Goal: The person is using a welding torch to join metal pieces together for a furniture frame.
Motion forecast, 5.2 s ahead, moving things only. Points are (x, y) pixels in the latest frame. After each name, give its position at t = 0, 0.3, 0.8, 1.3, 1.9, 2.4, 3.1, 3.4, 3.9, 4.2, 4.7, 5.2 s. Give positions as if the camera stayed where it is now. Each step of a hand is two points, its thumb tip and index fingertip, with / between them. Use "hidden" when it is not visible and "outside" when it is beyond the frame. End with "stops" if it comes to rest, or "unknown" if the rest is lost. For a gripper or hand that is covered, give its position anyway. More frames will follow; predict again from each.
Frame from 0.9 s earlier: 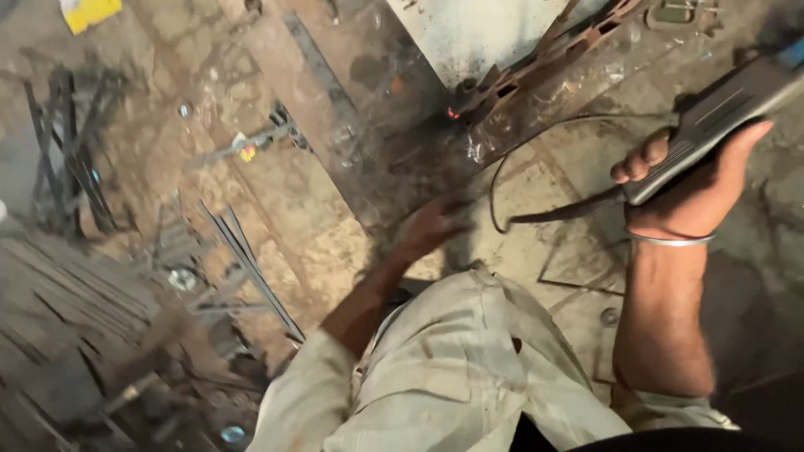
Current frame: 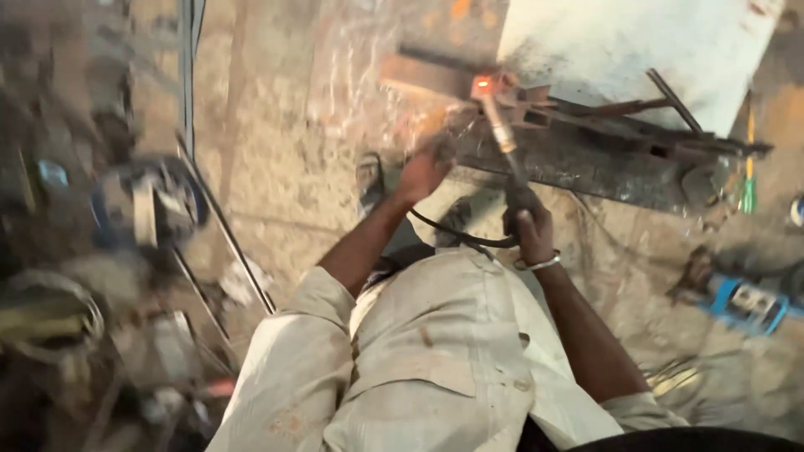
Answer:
black welding torch with cable: (514, 173) (507, 193) (521, 164) stops
left hand: (453, 161)/(441, 140) (457, 176)/(439, 154) (510, 171)/(466, 158) stops
right hand: (524, 212)/(511, 204) (511, 203)/(508, 214) (528, 180)/(516, 191) (526, 183)/(516, 187) (525, 182)/(514, 193) (526, 181)/(514, 190) (526, 182)/(517, 192) (525, 181)/(512, 192) stops

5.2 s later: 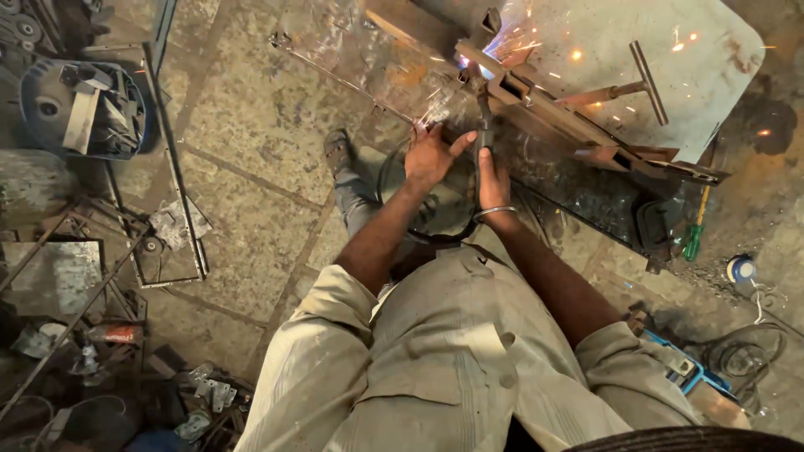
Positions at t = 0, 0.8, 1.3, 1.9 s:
black welding torch with cable: (485, 133) (635, 298) (722, 290) (796, 191)
left hand: (474, 140)/(439, 118) (446, 148)/(435, 126) (455, 136)/(435, 119) (445, 122)/(428, 107)
right hand: (487, 151)/(475, 159) (638, 317)/(645, 313) (720, 310)/(704, 318) (786, 203)/(801, 216)

